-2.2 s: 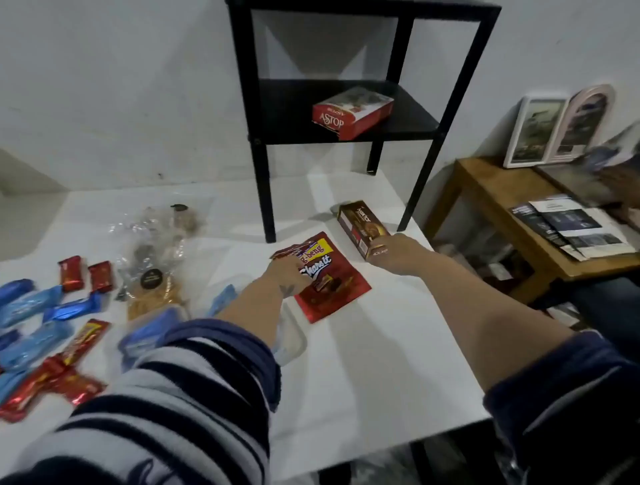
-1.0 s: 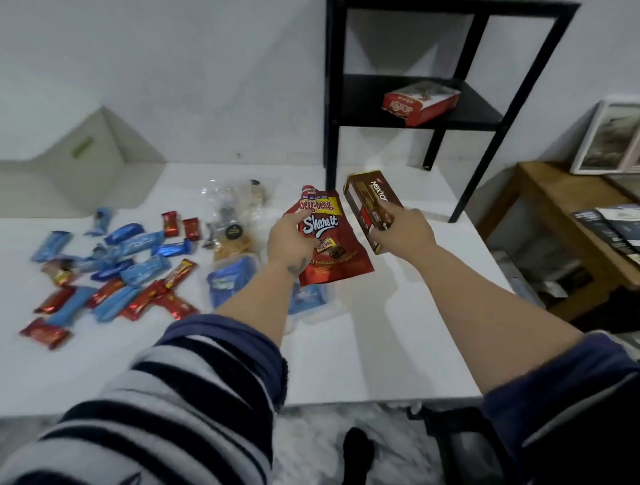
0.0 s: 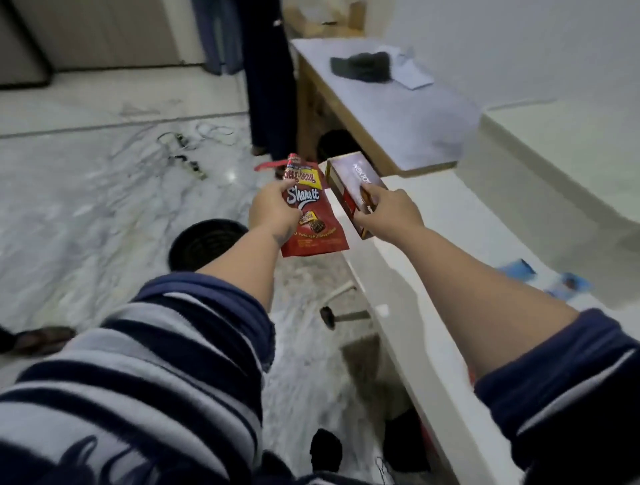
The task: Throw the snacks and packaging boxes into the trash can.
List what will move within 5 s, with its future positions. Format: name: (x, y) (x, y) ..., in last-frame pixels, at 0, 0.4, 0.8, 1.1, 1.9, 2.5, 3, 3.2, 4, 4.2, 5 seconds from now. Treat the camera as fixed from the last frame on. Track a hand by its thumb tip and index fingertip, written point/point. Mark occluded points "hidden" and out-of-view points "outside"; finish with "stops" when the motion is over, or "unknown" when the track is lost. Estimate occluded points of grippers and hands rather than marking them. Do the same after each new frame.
red Share It snack pouch: (308, 210) (202, 206) (190, 218) (207, 248) hidden hidden hidden hidden hidden hidden hidden
brown Nextar box: (354, 185) (251, 196) (234, 228) (235, 256) (235, 266) stops
left hand: (300, 211)/(294, 179) (195, 207)/(187, 188) (183, 220)/(182, 208) (201, 250)/(194, 245) (233, 120)/(234, 116) (397, 159)/(413, 156) outside unknown
right hand: (358, 212)/(359, 183) (241, 199)/(244, 182) (217, 220)/(223, 210) (219, 248)/(228, 239) (267, 131)/(277, 130) (421, 196)/(443, 203) outside unknown

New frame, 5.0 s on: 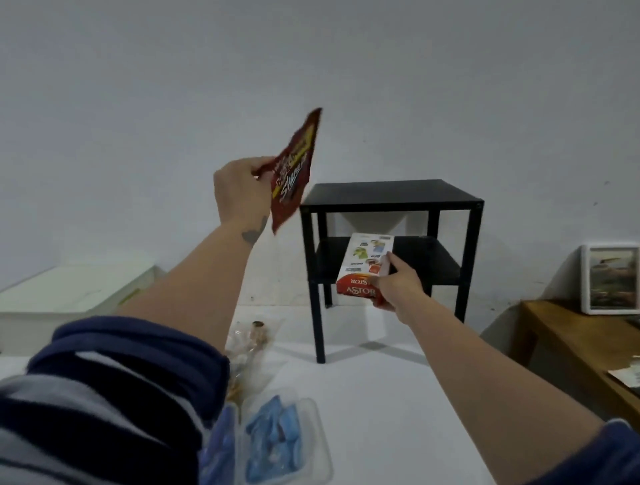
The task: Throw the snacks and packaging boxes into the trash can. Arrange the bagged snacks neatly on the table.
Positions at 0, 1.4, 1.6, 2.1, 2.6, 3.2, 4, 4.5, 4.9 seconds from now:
red Share It snack pouch: (293, 172) outside outside outside outside outside hidden hidden hidden
red and white Astor box: (365, 266) outside outside outside outside outside hidden hidden hidden
left hand: (267, 171)/(274, 156) outside outside outside outside outside outside/(19, 410) (168, 402)/(183, 380) (217, 394)/(214, 357)
right hand: (371, 275)/(388, 253) outside outside outside outside outside (21, 447)/(59, 426) (204, 402)/(215, 389) (242, 352)/(248, 338)

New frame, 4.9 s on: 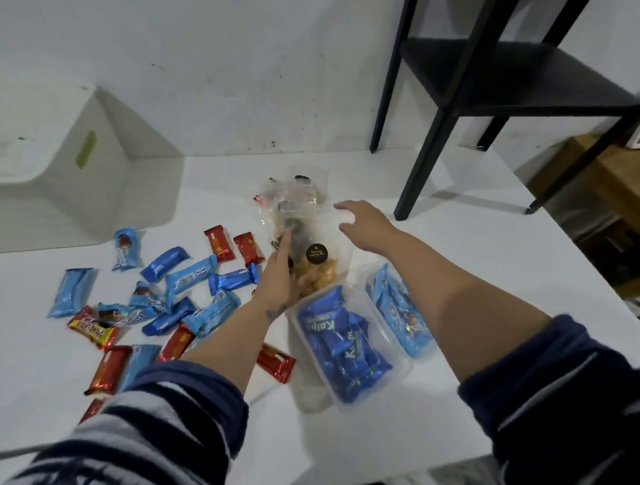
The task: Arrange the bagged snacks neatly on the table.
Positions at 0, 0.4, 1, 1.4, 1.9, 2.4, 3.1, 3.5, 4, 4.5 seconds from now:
clear bag of orange stick snacks: (316, 260) (316, 253) (307, 257) (300, 262) (301, 264) (295, 267) (283, 267) (292, 265) (285, 267) (210, 172)
left hand: (316, 275)/(287, 231) (316, 279)/(292, 212) (299, 272)/(293, 219) (287, 286)/(283, 217) (287, 289)/(290, 217) (284, 291)/(283, 220) (277, 216)/(283, 225) (286, 225)/(288, 225) (283, 288)/(264, 241) (196, 226)/(188, 211)
right hand: (341, 223)/(335, 204) (337, 204)/(334, 203) (322, 206)/(320, 207) (307, 209)/(307, 211) (288, 209)/(289, 211) (278, 214)/(274, 216) (297, 225)/(289, 224) (297, 215)/(294, 224) (297, 267)/(283, 226) (226, 171)/(214, 133)

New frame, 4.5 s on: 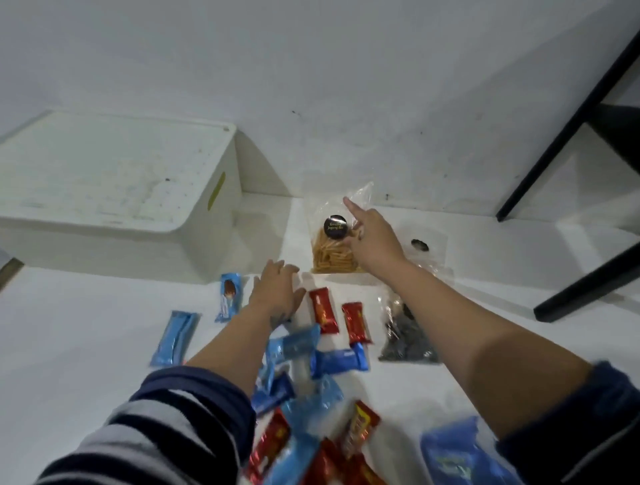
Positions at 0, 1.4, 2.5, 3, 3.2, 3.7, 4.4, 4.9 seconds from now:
clear bag of orange stick snacks: (336, 236) (294, 195) stops
clear bag of dark snacks: (408, 325) (408, 325) (416, 344) (419, 346) (421, 347) (418, 346) (422, 344) (426, 345)
left hand: (302, 285)/(295, 265) (399, 301)/(379, 272) (400, 366)/(406, 303) (403, 369)/(408, 306) (402, 370)/(410, 307) (401, 370)/(408, 308) (429, 279)/(427, 297) (434, 294)/(438, 301)
right hand: (351, 236)/(346, 194) (419, 245)/(406, 231) (470, 295)/(466, 295) (454, 285)/(450, 285) (444, 283)/(448, 288) (426, 273)/(425, 277) (468, 301)/(444, 297) (450, 289)/(451, 300)

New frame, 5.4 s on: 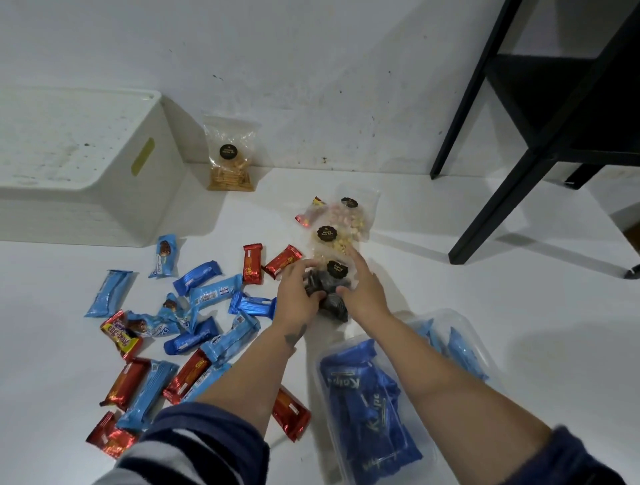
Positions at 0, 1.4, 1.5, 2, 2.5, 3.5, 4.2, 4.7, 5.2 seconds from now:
clear bag of dark snacks: (331, 283) (271, 170) stops
clear bag of yellow nuts: (331, 241) (331, 241) (331, 241) (340, 271) (342, 297) (336, 295) stops
left hand: (320, 293)/(321, 263) (267, 229)/(261, 209) (287, 222)/(280, 205) (339, 292)/(316, 238) (336, 321)/(320, 261) (325, 314)/(319, 255) (319, 310)/(311, 252) (328, 237)/(326, 247) (333, 244)/(334, 250)
right hand: (339, 288)/(347, 242) (313, 182)/(303, 174) (325, 195)/(314, 191) (365, 222)/(352, 219) (378, 260)/(371, 257) (346, 245)/(344, 248) (339, 245)/(343, 239) (359, 246)/(343, 248) (339, 247)/(344, 256)

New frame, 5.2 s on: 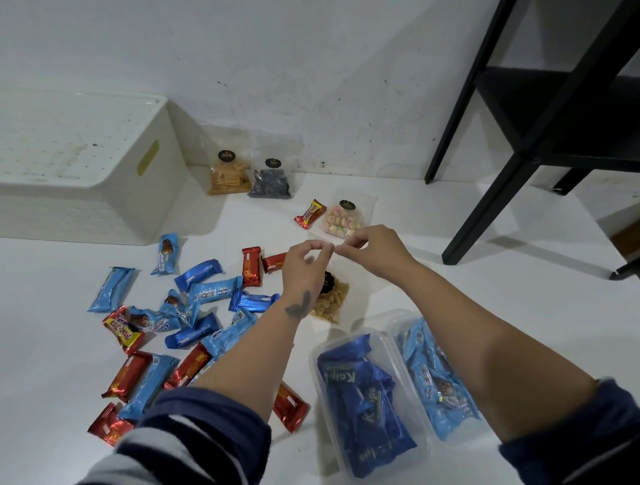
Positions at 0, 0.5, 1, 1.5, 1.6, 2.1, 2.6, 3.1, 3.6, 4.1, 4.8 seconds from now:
clear bag of yellow nuts: (331, 290) (333, 289) (339, 285) (340, 237) (334, 205) (307, 170) stops
clear bag of pastel candies: (344, 218) (344, 218) (344, 218) (344, 218) (344, 218) (344, 218) (344, 218) (351, 254) (345, 284) (342, 287) (338, 289)
left hand: (331, 242)/(332, 248) (334, 259)/(329, 243) (327, 283)/(328, 248) (303, 237)/(295, 222) (297, 236)/(291, 220) (291, 240)/(284, 215) (323, 221)/(319, 204) (330, 268)/(335, 231) (333, 307)/(327, 263) (334, 313)/(328, 266) (331, 316)/(324, 268)
right hand: (337, 245)/(341, 253) (341, 242)/(340, 247) (356, 255)/(354, 228) (361, 240)/(343, 202) (356, 208)/(340, 169) (326, 172)/(314, 142) (367, 192)/(359, 181) (377, 218)/(375, 220) (390, 240)/(371, 241) (371, 241)/(361, 244) (355, 236)/(348, 240)

